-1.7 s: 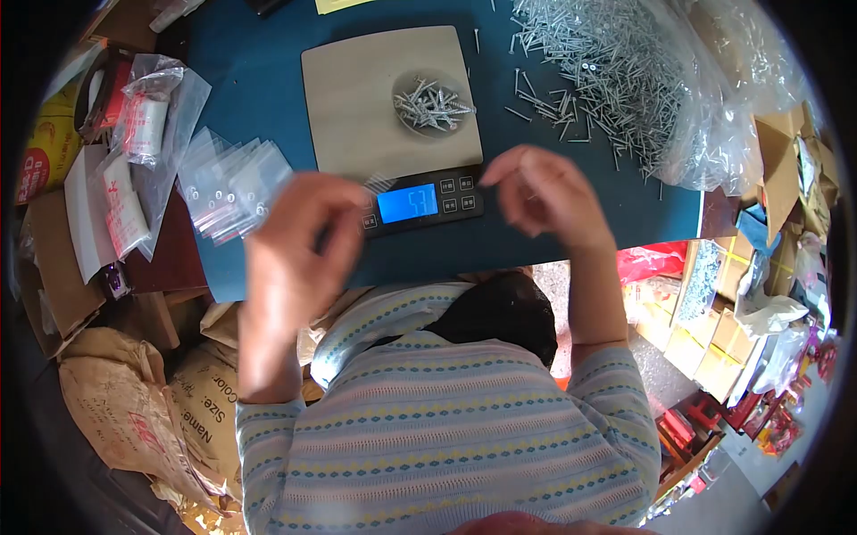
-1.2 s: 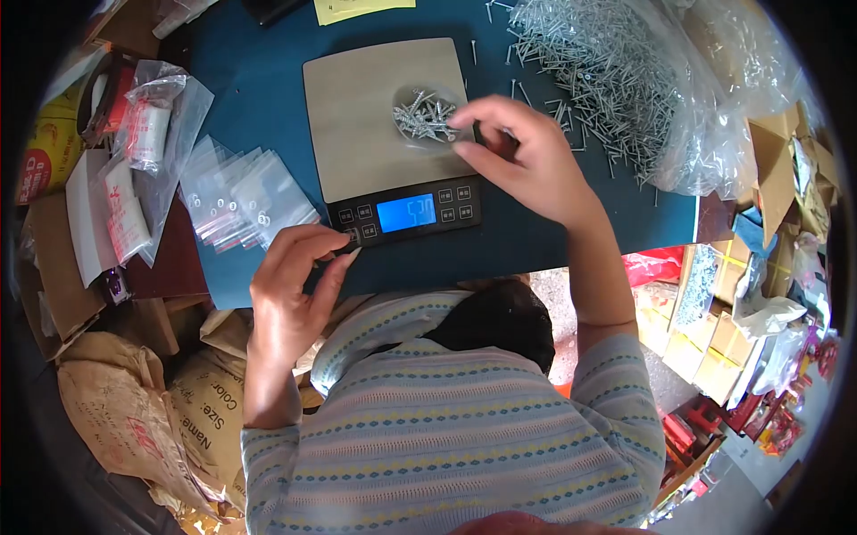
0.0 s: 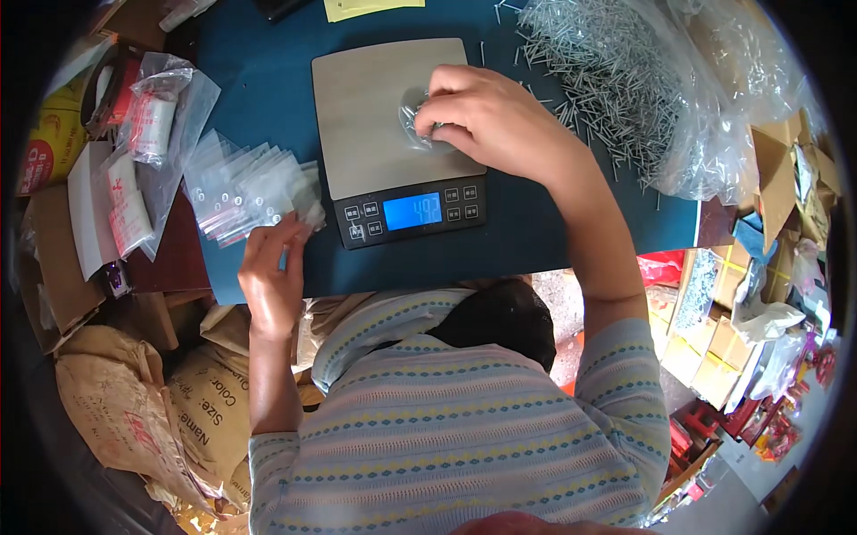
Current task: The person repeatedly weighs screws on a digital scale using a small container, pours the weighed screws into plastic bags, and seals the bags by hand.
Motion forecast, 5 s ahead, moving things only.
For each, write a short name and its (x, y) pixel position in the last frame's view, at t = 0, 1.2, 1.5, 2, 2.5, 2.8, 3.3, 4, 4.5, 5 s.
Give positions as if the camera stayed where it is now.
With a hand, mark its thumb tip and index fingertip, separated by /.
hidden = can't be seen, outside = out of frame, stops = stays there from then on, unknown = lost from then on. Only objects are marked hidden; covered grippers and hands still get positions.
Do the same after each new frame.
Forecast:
small clear plastic cup: (416, 119) (416, 119) (416, 119) (432, 193) (427, 138) stops
small clear zip bag: (303, 198) (449, 300) (375, 244) (396, 213) (387, 200) (407, 233) (409, 257) (272, 323) hidden hidden
small clear zip bag: hidden hidden hidden hidden hidden hidden (301, 218) (301, 218) (301, 218) (305, 201)
bunch of silver screws: (415, 122) (415, 122) (415, 122) (434, 201) (386, 204) (412, 231) (410, 257) (272, 326) hidden hidden
bunch of silver screws: hidden hidden hidden hidden hidden hidden hidden hidden (611, 86) (588, 86)
left hand: (294, 238)/(296, 222) (438, 324)/(412, 314) (379, 279)/(370, 279) (395, 238)/(409, 224) (383, 229)/(384, 222) (392, 249)/(386, 232) (404, 275)/(394, 272) (275, 315)/(263, 302) (298, 238)/(306, 214) (294, 232)/(292, 220)
right hand: (437, 132)/(431, 125) (456, 261)/(466, 259) (438, 155)/(458, 85) (444, 211)/(399, 177) (426, 178)/(425, 100) (429, 217)/(439, 210) (419, 280)/(455, 260) (608, 91)/(641, 74) (612, 92)/(619, 70) (591, 90)/(586, 70)

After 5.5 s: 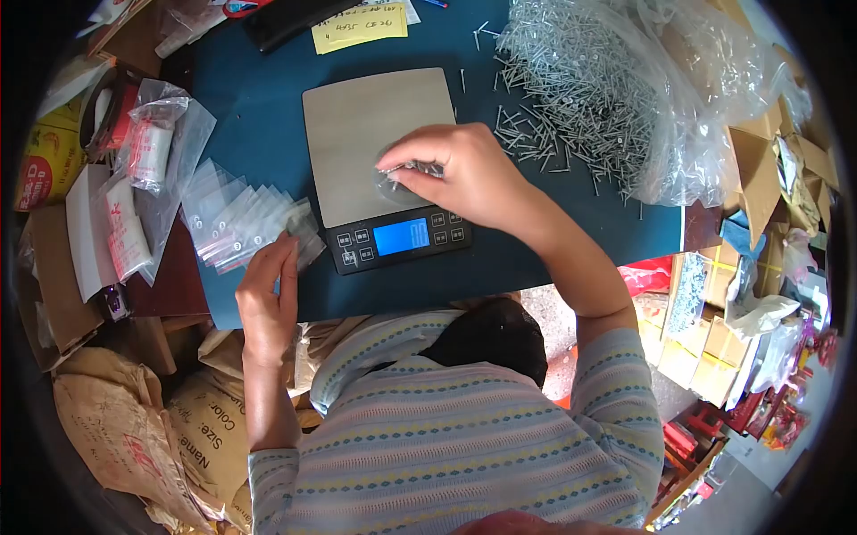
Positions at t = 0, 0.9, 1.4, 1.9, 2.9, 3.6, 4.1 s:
small clear zip bag: (303, 235) (301, 312) (346, 291) (355, 295) (363, 296) (433, 318) (349, 261)
left hand: (289, 257)/(291, 239) (299, 289)/(288, 292) (354, 305)/(337, 281) (362, 313)/(346, 279) (372, 314)/(356, 279) (435, 345)/(425, 312) (361, 315)/(337, 306)
right hand: (397, 176)/(385, 164) (513, 134)/(497, 117) (492, 127)/(491, 107) (519, 144)/(524, 135) (517, 134)/(525, 126) (437, 323)/(438, 305) (469, 177)/(467, 150)

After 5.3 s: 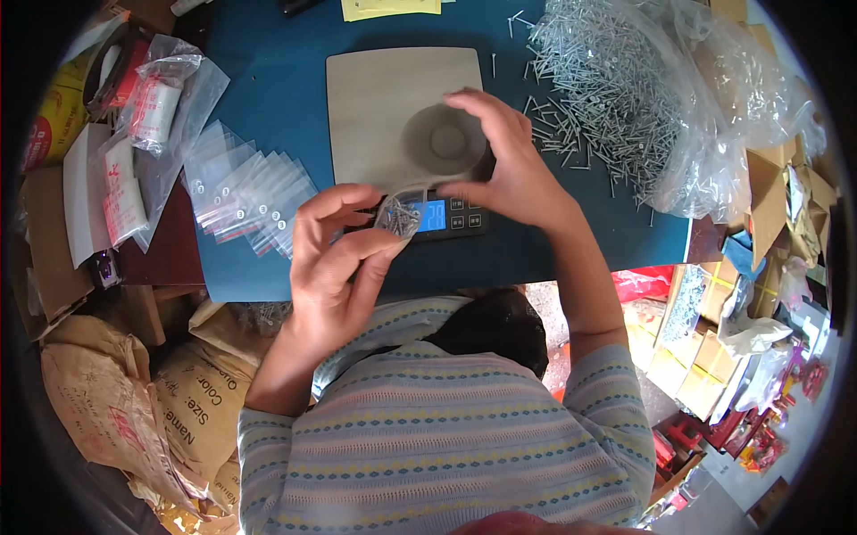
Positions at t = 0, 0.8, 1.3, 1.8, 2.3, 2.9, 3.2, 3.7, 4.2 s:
small clear zip bag: (400, 214) (438, 250) (322, 318) hidden hidden hidden hidden hidden hidden
small clear zip bag: hidden (314, 227) (314, 227) (314, 227) (321, 211) (321, 200) (319, 202) (326, 205) (276, 237)
bunch of silver screws: (399, 218) (438, 250) (324, 320) hidden hidden hidden hidden hidden hidden
bunch of silver screws: hidden hidden hidden (570, 120) (573, 114) (585, 101) (543, 97) (446, 136) (447, 138)
left hand: (395, 240)/(394, 235) (428, 285)/(423, 277) (300, 335)/(290, 330) (317, 248)/(324, 225) (303, 233)/(309, 216) (305, 237)/(311, 220) (303, 244)/(309, 225) (307, 249)/(319, 224) (244, 251)/(248, 242)
right hand: (448, 180)/(454, 100) (429, 303)/(462, 275) (533, 158)/(547, 129) (551, 120)/(571, 102) (563, 124)/(571, 103) (583, 113)/(589, 91) (545, 117)/(544, 82) (470, 137)/(466, 123) (576, 114)/(559, 113)

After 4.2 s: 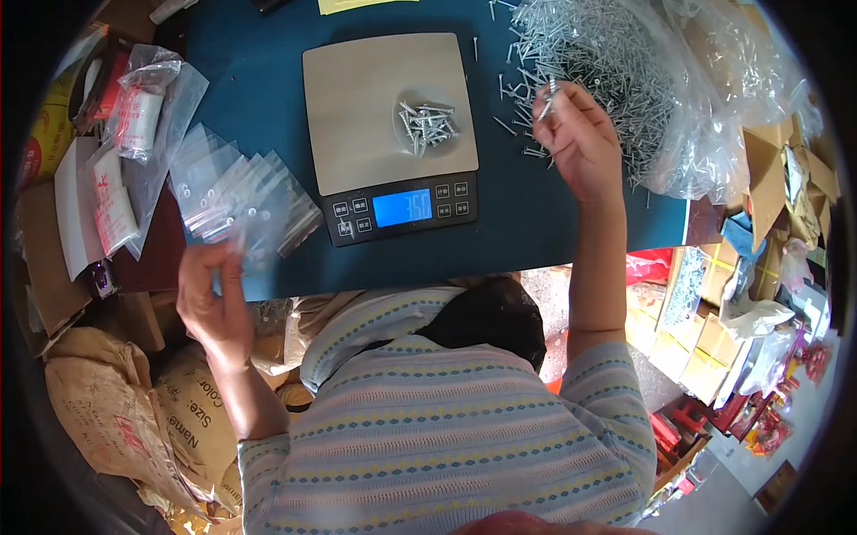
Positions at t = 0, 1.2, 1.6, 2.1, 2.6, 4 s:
small clear plastic cup: (426, 122) (426, 122) (426, 122) (426, 122) (426, 122) (408, 190)
small clear zip bag: (257, 237) (318, 263) (337, 229) (378, 270) (413, 315) (340, 237)
bunch of silver screws: (426, 126) (426, 126) (426, 126) (426, 126) (426, 126) (409, 190)
left hand: (228, 252)/(232, 242) (309, 265)/(289, 288) (335, 274)/(323, 272) (374, 302)/(380, 298) (401, 336)/(409, 317) (395, 233)/(367, 198)
right hand: (561, 93)/(543, 92) (544, 107)/(554, 98) (557, 100)/(559, 95) (495, 118)/(493, 104) (436, 321)/(430, 313) (430, 240)/(387, 150)

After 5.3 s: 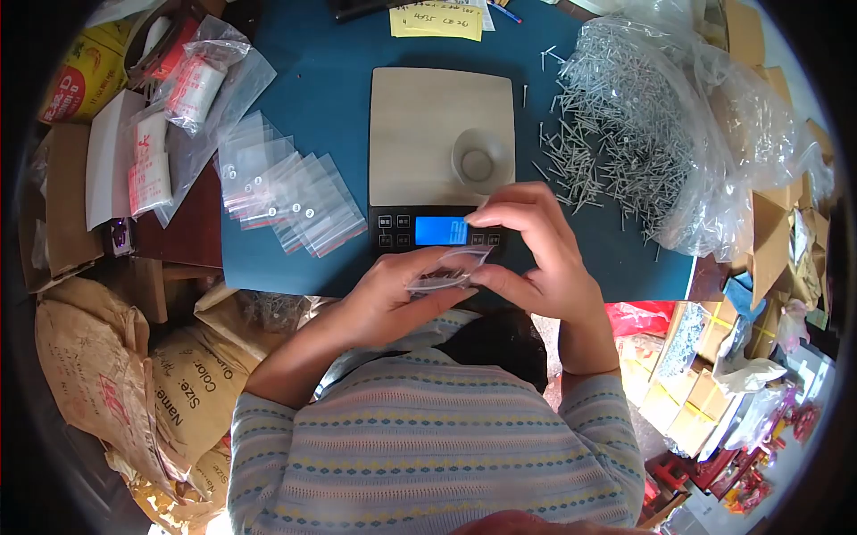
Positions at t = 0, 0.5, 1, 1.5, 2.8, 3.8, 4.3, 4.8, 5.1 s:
small clear zip bag: (449, 270) (463, 280) (388, 287) hidden hidden hidden hidden hidden hidden
bunch of silver screws: (446, 273) (463, 280) (384, 288) hidden hidden hidden hidden hidden hidden
bunch of silver screws: hidden hidden hidden (566, 144) (475, 162) stops
left hand: (463, 296)/(475, 262) (448, 294)/(454, 285) (368, 314)/(348, 310) (316, 282)/(316, 270) (344, 273)/(343, 264) (478, 368)/(502, 365) (463, 373)/(480, 375) (455, 371)/(476, 384) (458, 369)/(480, 372)
right hand: (470, 269)/(477, 252) (457, 299)/(482, 291) (495, 275)/(497, 228) (556, 151)/(572, 130) (548, 146)/(548, 135) (598, 260)/(604, 250) (606, 273)/(612, 266) (512, 350)/(501, 325) (515, 353)/(498, 321)

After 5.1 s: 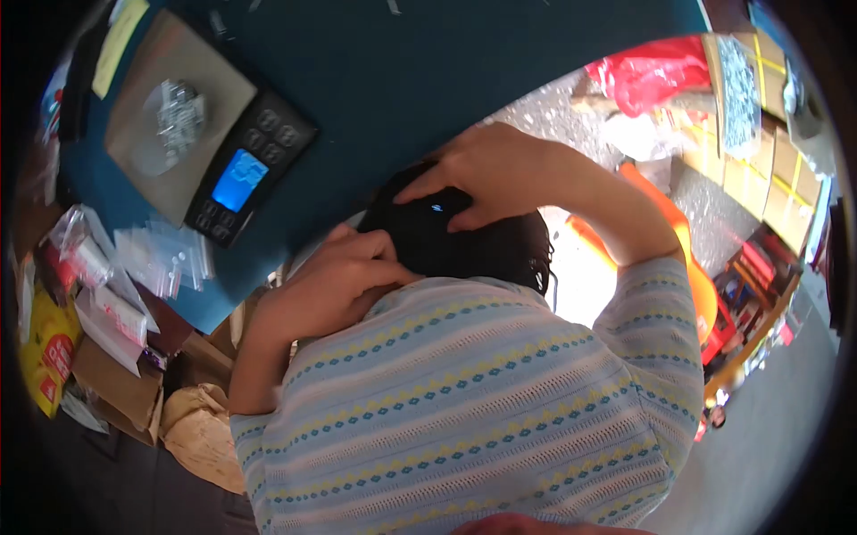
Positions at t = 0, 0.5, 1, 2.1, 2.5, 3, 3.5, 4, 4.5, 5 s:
small clear plastic cup: (167, 127) (167, 127) (167, 127) (167, 127) (167, 127) (167, 127) (134, 201) (113, 185) (150, 153) (150, 153)
small clear zip bag: (193, 257) (193, 257) (190, 254) (169, 264) (284, 365) (235, 252) (195, 215) (189, 212) (190, 263) (237, 313)
bunch of silver screws: (179, 116) (179, 116) (179, 116) (179, 116) (179, 116) (179, 116) (139, 188) (184, 217) (187, 269) hidden
left hand: (383, 294)/(413, 283) (192, 269)/(181, 256) (189, 268)/(175, 272) (176, 296)/(166, 296) (289, 389)/(264, 387) (257, 310)/(237, 314) (212, 247)/(194, 247) (210, 248)/(194, 248) (194, 286)/(166, 286) (263, 308)/(242, 315)
right hand: (464, 222)/(414, 195) (341, 90)/(313, 78) (204, 14)/(195, 6) (157, 27)/(126, 9) (267, 373)/(278, 333) (180, 164)/(131, 111) (176, 227)/(113, 199) (154, 179)/(88, 171) (212, 223)/(189, 239) (252, 325)/(257, 299)

